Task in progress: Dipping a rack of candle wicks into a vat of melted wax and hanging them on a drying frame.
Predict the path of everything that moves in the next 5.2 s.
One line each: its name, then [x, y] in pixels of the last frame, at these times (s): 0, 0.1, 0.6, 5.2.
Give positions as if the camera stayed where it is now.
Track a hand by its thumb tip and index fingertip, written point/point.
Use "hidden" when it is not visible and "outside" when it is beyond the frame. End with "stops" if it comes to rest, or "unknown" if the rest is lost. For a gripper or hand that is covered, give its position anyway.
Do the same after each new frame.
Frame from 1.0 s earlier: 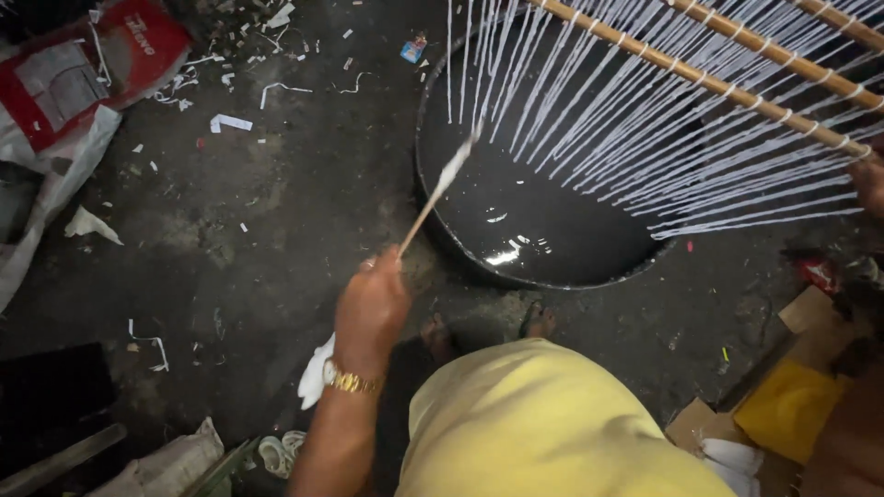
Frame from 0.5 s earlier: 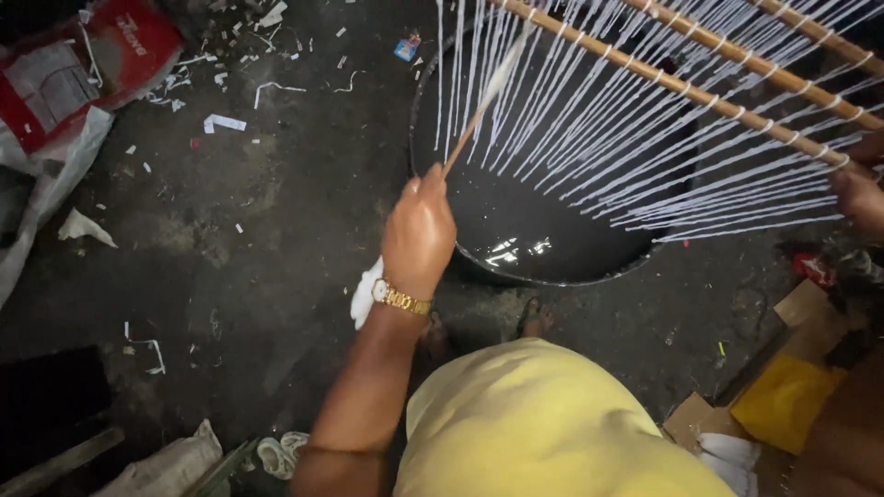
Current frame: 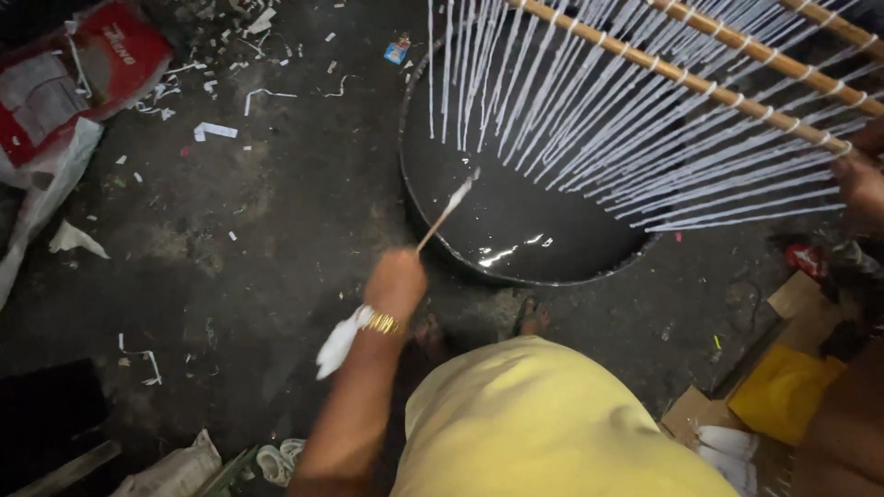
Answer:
bunch of wooden rods with hanging white wicks: [704, 72] [713, 72] [715, 78] outside
thin wooden stick with white wax-coated ends: [430, 233] [437, 251] [490, 210] hidden
left hand: [412, 261]/[415, 269] [418, 277]/[419, 279] [466, 246]/[468, 225] unknown
right hand: [822, 163]/[839, 137] [825, 164]/[839, 135] [837, 177]/[863, 140] outside

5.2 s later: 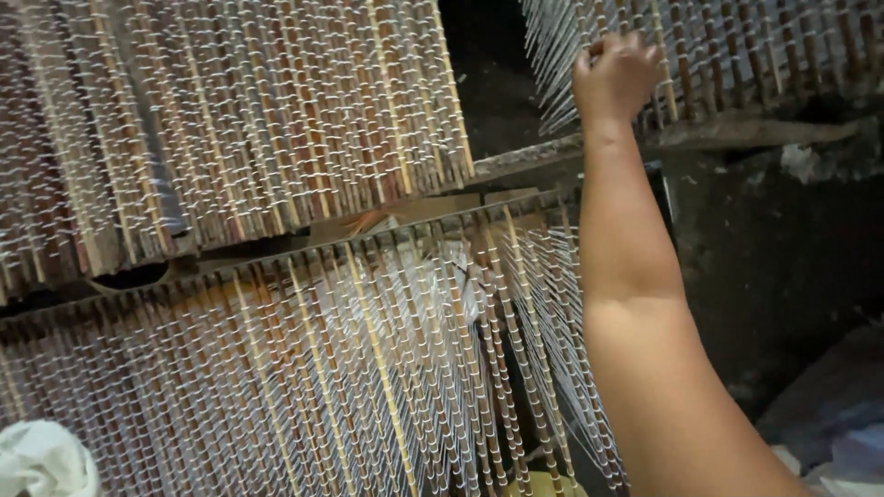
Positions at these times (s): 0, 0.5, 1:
right hand: [588, 51]/[593, 56] [592, 63]/[600, 60] [524, 154]/[528, 165]

